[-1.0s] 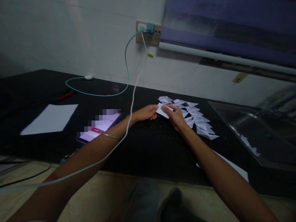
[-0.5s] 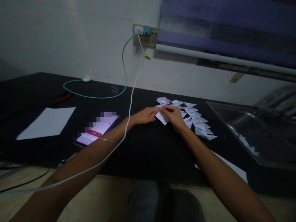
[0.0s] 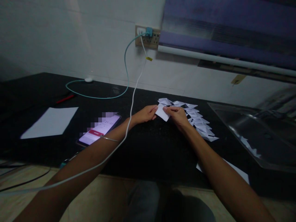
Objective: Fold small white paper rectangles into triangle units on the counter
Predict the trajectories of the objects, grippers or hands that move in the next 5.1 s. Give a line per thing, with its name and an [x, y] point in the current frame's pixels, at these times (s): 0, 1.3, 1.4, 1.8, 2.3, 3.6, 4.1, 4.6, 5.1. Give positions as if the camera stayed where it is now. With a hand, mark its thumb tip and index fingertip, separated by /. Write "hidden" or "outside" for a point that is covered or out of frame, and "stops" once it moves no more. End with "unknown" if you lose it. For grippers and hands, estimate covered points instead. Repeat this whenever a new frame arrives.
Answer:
small white folded paper: [162, 112] [160, 108] [161, 109] [163, 112] [164, 112] [165, 111] [168, 105] stops
left hand: [160, 109]/[157, 116] [159, 105]/[158, 108] [159, 107]/[159, 108] [161, 113]/[160, 112] [165, 111]/[162, 115] [166, 111]/[163, 116] [165, 107]/[161, 113] [164, 106]/[160, 112] [162, 103]/[159, 112]
right hand: [162, 108]/[162, 110] [162, 111]/[161, 111] [163, 109]/[162, 110] [166, 106]/[164, 107] [167, 105]/[166, 107] [168, 105]/[168, 106] [161, 107]/[166, 104] [167, 103]/[167, 103] [170, 101]/[170, 105]

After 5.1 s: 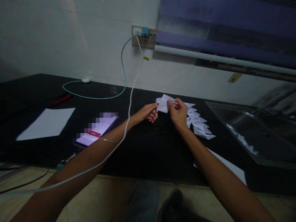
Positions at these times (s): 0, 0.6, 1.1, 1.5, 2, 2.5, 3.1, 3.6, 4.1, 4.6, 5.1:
small white folded paper: [165, 104] [157, 105] [158, 113] [157, 114] [158, 113] [155, 114] [155, 115] [155, 115] [155, 115] [155, 115] [157, 116]
left hand: [159, 102]/[157, 112] [156, 102]/[155, 107] [157, 108]/[156, 112] [157, 108]/[156, 111] [155, 107]/[155, 109] [154, 106]/[154, 111] [153, 110]/[152, 112] [155, 109]/[155, 112] [155, 107]/[154, 113] [154, 107]/[153, 113] [157, 109]/[155, 115]
right hand: [167, 101]/[168, 104] [160, 112]/[158, 102] [161, 107]/[162, 106] [161, 108]/[161, 107] [162, 108]/[160, 106] [159, 113]/[153, 112] [157, 117]/[153, 117] [157, 117]/[152, 118] [156, 117]/[152, 117] [155, 112]/[155, 115] [156, 110]/[156, 112]

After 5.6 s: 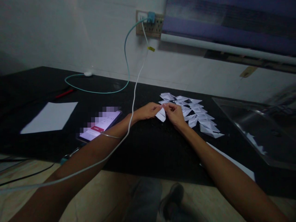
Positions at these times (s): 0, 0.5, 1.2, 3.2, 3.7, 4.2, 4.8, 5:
small white folded paper: [161, 115] [159, 109] [157, 108] [161, 108] [162, 106] [165, 103] stops
left hand: [165, 107]/[160, 115] [163, 100]/[154, 109] [159, 93]/[159, 107] [163, 105]/[163, 103] [163, 104]/[164, 105] [166, 104]/[170, 103] stops
right hand: [162, 104]/[162, 109] [158, 108]/[160, 111] [159, 110]/[159, 111] [159, 106]/[158, 102] [160, 106]/[163, 104] [162, 104]/[164, 102] stops

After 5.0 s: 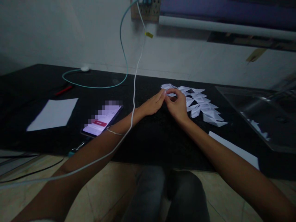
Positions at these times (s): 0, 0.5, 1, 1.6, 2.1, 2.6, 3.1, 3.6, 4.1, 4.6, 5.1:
small white folded paper: [166, 93] [167, 92] [165, 95] [166, 102] [170, 101] [163, 94] [165, 94] [168, 98] [164, 92] [165, 92] [162, 91]
left hand: [167, 92]/[172, 94] [168, 90]/[175, 89] [166, 89]/[169, 94] [172, 93]/[166, 104] [174, 100]/[166, 110] [165, 98]/[165, 103] [168, 97]/[169, 99] [167, 97]/[167, 101] [163, 93]/[163, 98] stops
right hand: [164, 94]/[165, 93] [164, 92]/[167, 93] [165, 95]/[169, 95] [168, 93]/[167, 90] [170, 92]/[173, 84] [163, 100]/[160, 96] [169, 97]/[171, 94] [168, 97]/[170, 98] [163, 100]/[162, 93] [156, 101]/[159, 92] [159, 100]/[159, 92]

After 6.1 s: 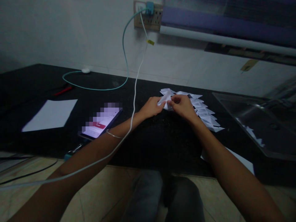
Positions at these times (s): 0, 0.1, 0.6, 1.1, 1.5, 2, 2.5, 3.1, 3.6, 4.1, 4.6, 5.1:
small white folded paper: [166, 100] [166, 100] [164, 92] [165, 92] [164, 94] [166, 95] [166, 98] [161, 95] [160, 95] [160, 95] [161, 95] [164, 95]
left hand: [167, 102]/[165, 107] [166, 102]/[164, 108] [166, 94]/[165, 101] [167, 96]/[167, 101] [169, 102]/[168, 104] [167, 94]/[170, 103] [169, 101]/[166, 109] [166, 96]/[166, 103] [165, 91]/[165, 100] [163, 90]/[165, 97] [162, 90]/[165, 95] [167, 94]/[166, 98]
right hand: [168, 102]/[169, 104] [168, 102]/[169, 105] [171, 98]/[172, 96] [170, 102]/[172, 98] [169, 103]/[170, 102] [170, 102]/[171, 103] [168, 99]/[168, 100] [167, 102]/[161, 100] [168, 101]/[161, 98] [170, 101]/[165, 99] [168, 99]/[171, 97] [175, 94]/[175, 91]

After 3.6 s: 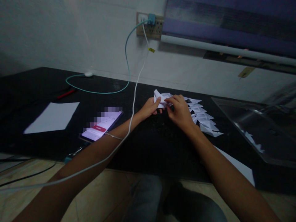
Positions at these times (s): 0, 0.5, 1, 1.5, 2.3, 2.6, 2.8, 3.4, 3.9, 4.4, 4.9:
small white folded paper: [160, 99] [160, 99] [161, 99] [164, 99] [166, 101] [165, 99] [167, 100] [169, 98] [170, 95] stops
left hand: [165, 96]/[165, 105] [163, 95]/[165, 102] [162, 95]/[165, 100] [167, 99]/[166, 103] [164, 96]/[165, 104] [159, 92]/[163, 100] [160, 94]/[159, 105] [161, 95]/[159, 105] [161, 92]/[157, 102] [162, 94]/[160, 101] [165, 95]/[163, 102]
right hand: [168, 106]/[161, 103] [170, 106]/[165, 103] [167, 104]/[170, 102] [175, 99]/[174, 97] [167, 102]/[169, 102] [170, 100]/[171, 101] [171, 100]/[172, 99] [175, 97]/[175, 97] [176, 96]/[176, 94] stops

